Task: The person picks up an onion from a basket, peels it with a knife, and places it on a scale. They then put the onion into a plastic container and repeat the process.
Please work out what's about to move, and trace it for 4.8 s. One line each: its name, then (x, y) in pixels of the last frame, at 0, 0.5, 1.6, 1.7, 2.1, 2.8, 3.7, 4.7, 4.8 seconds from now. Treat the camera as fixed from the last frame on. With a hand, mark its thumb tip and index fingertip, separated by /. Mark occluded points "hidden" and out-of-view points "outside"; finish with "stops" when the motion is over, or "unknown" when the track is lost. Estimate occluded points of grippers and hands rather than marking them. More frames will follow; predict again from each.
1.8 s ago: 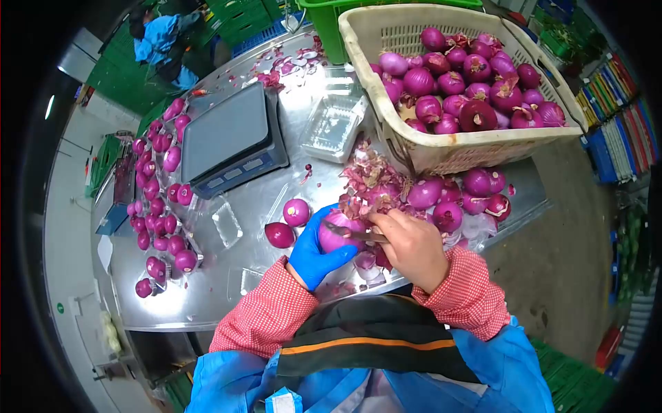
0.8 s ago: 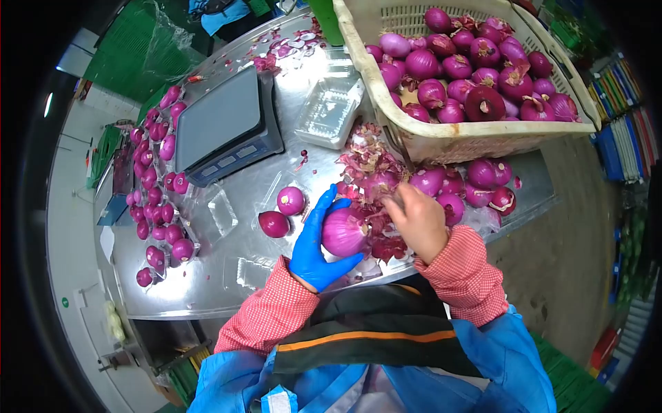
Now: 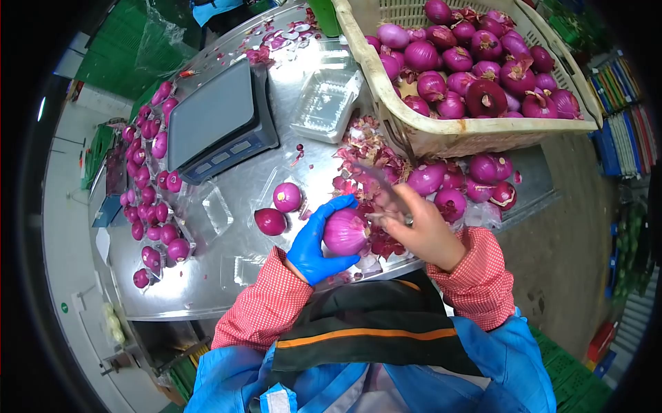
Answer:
curved knife: (385, 189) (404, 200) (401, 192) (395, 192) (385, 223) (375, 184) (281, 156) (303, 176) (286, 174)
purple onion: (345, 232) (352, 232) (347, 231) (348, 231) (340, 232) (337, 243) (272, 183) (271, 208) (252, 207)
small purple onion: (287, 196) (287, 196) (287, 196) (287, 196) (287, 196) (287, 196) (296, 208) (309, 218) (293, 219)
small dark red onion: (270, 221) (270, 221) (270, 221) (270, 221) (270, 221) (270, 221) hidden (285, 236) (268, 236)
clear plastic tray: (276, 201) (276, 201) (276, 201) (276, 201) (276, 201) (276, 201) hidden (293, 222) (275, 220)
left hand: (358, 258)/(348, 200) (361, 257)/(357, 200) (356, 259)/(348, 200) (354, 258)/(351, 201) (338, 246)/(343, 205) (318, 227)/(349, 224) (295, 222)/(284, 200) (270, 231)/(269, 225) (251, 230)/(252, 225)
right hand: (382, 222)/(384, 203) (398, 242)/(400, 238) (391, 222)/(394, 204) (381, 221)/(381, 197) (378, 258)/(380, 256) (367, 204)/(374, 183) (280, 192)/(286, 161) (310, 196)/(315, 190) (295, 199)/(297, 193)

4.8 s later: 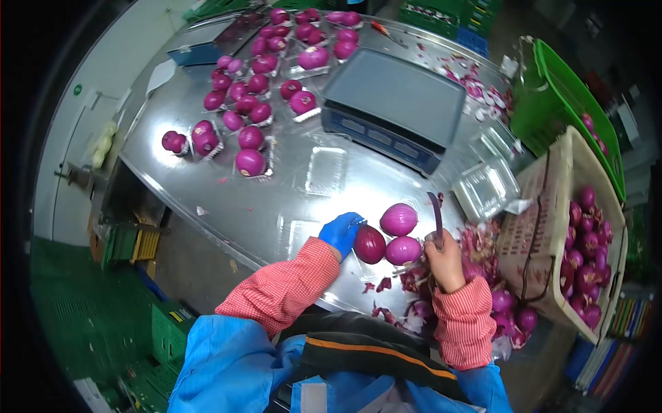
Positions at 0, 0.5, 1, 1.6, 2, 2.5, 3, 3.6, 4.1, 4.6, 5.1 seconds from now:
curved knife: (438, 219) (280, 182) (305, 183) (384, 265) (440, 323) (480, 322) (471, 327) (545, 331) (473, 323) (463, 308) (463, 316)
purple onion: (398, 220) (262, 192) (222, 180) hidden hidden hidden hidden (224, 180) stops
small purple onion: (403, 251) (259, 214) (213, 200) hidden hidden hidden hidden hidden (222, 203) stops
small dark red onion: (369, 244) (240, 213) (204, 189) hidden hidden hidden hidden hidden hidden hidden hidden
large dark red onion: (563, 277) (563, 277) (563, 277) (563, 277) (563, 277) (566, 280) (565, 274) (535, 316) (449, 297) (464, 333) (462, 323)
clear plastic tray: (388, 237) (256, 204) (220, 193) hidden hidden hidden hidden hidden hidden hidden hidden
left hand: (356, 223)/(357, 219) (236, 196)/(239, 196) (193, 177)/(190, 173) (334, 124)/(349, 109) (588, 249)/(597, 247) (556, 283)/(557, 277) (575, 262)/(576, 253) (532, 283)/(528, 294) (452, 275)/(455, 269) (469, 309)/(474, 302) (465, 305)/(466, 291)
right hand: (428, 243)/(430, 239) (282, 205)/(283, 203) (313, 197)/(321, 188) (349, 300)/(357, 294) (432, 347)/(427, 339) (474, 339)/(466, 331) (463, 343)/(456, 338) (530, 347)/(541, 304) (475, 330)/(484, 318) (471, 321)/(480, 307) (473, 326)/(484, 313)

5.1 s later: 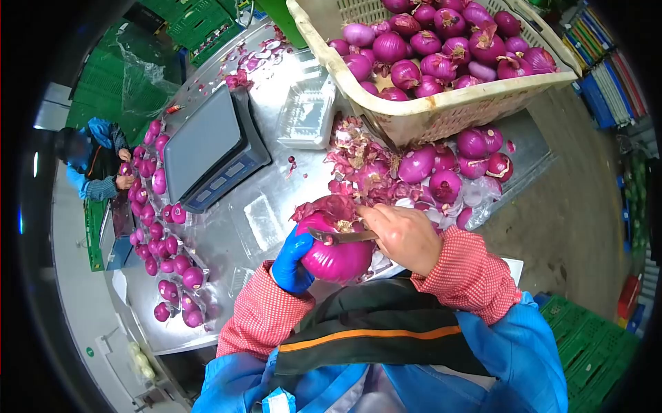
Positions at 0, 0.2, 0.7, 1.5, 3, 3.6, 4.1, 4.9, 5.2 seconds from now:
curved knife: (346, 236) (362, 231) (341, 219) (367, 181) (375, 202) (371, 204) (324, 177) (320, 190) (317, 192)
large dark red onion: (335, 248) (337, 250) (326, 224) (338, 233) (333, 226) (319, 225) (281, 192) (206, 147) (209, 145)
left hand: (305, 239)/(325, 216) (304, 239)/(332, 216) (329, 235)/(300, 186) (333, 245)/(322, 190) (325, 242)/(305, 195) (319, 233)/(296, 191) (257, 190)/(269, 171) (179, 144)/(167, 149) (209, 131)/(198, 136)
right hand: (376, 229)/(364, 211) (381, 218)/(369, 200) (374, 222)/(369, 210) (356, 218)/(356, 209) (365, 225)/(357, 207) (385, 213)/(385, 194) (314, 208)/(319, 192) (317, 216)/(316, 211) (314, 217)/(312, 214)

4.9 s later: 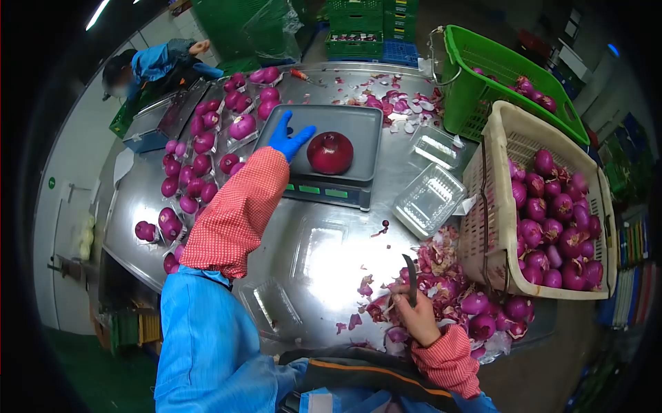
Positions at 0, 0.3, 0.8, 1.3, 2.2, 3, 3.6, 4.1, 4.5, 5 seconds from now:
curved knife: (412, 280) (406, 279) (396, 276) (335, 251) (282, 233) (337, 262) (393, 337) (450, 323) (458, 319) (452, 322)
large dark red onion: (330, 153) (334, 154) (323, 229) (313, 259) (204, 148) (216, 146) stops
round magenta onion: (515, 195) (515, 195) (515, 195) (515, 195) (515, 195) (515, 195) (515, 195) (519, 199) (508, 197) (572, 213)
clear plastic tray: (321, 252) (321, 252) (321, 252) (317, 250) (213, 155) hidden hidden hidden hidden hidden
left hand: (314, 129)/(289, 116) (346, 144)/(325, 133) (329, 228)/(320, 197) (298, 276)/(292, 261) (209, 167)/(205, 164) (263, 240)/(264, 230) (540, 226)/(560, 207) (521, 203)/(518, 194) (505, 195)/(511, 190) (576, 214)/(563, 184)
right hand: (395, 298)/(394, 292) (391, 296)/(388, 292) (382, 293)/(378, 292) (333, 270)/(337, 262) (281, 247)/(286, 234) (334, 278)/(334, 276) (393, 353)/(394, 349) (449, 341)/(440, 337) (455, 337)/(446, 333) (493, 340)/(488, 332)

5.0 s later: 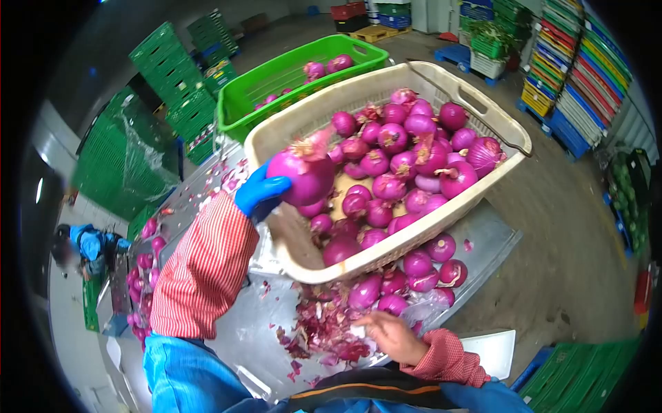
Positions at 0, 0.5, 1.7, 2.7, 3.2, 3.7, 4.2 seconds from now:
curved knife: (322, 334) (277, 350) (293, 340) (303, 338) hidden hidden hidden
round magenta onion: (301, 176) (261, 352) (268, 347) (250, 369) (248, 379) (239, 379) (239, 379)
large purple onion: (309, 199) (309, 199) (309, 199) (309, 199) (309, 199) (309, 199) (323, 190)
left hand: (285, 182)/(302, 152) (247, 346)/(270, 320) (282, 364)/(266, 322) (262, 381)/(243, 349) (254, 392)/(241, 364) (312, 204)/(317, 171) (342, 197)/(342, 183)
right hand: (366, 329)/(357, 324) (302, 351)/(299, 345) (299, 349)/(297, 336) (301, 354)/(304, 349) (300, 347)/(304, 344) (324, 349)/(323, 342) (353, 336)/(349, 328)

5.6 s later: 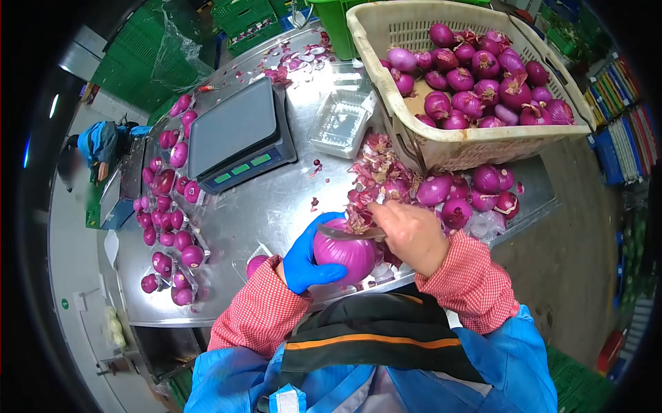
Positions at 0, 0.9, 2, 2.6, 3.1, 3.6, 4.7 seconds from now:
curved knife: (352, 234) (350, 221) (362, 216) (366, 215) (352, 225) (277, 229) (281, 207)
round magenta onion: (258, 267) (258, 267) (258, 267) (258, 267) (258, 267) (265, 280) (215, 233)
large purple onion: (344, 252) (332, 224) (333, 223) (332, 236) (351, 247) (297, 245) (207, 210)
left hand: (343, 275)/(340, 216) (351, 243)/(316, 192) (336, 238)/(316, 197) (340, 252)/(319, 203) (331, 272)/(301, 229) (273, 291)/(258, 268) (196, 224)/(189, 221)
right hand: (386, 222)/(384, 218) (375, 225)/(380, 219) (362, 222)/(365, 215) (384, 214)/(382, 195) (353, 235)/(332, 229) (267, 249)/(270, 234) (290, 217)/(289, 206)

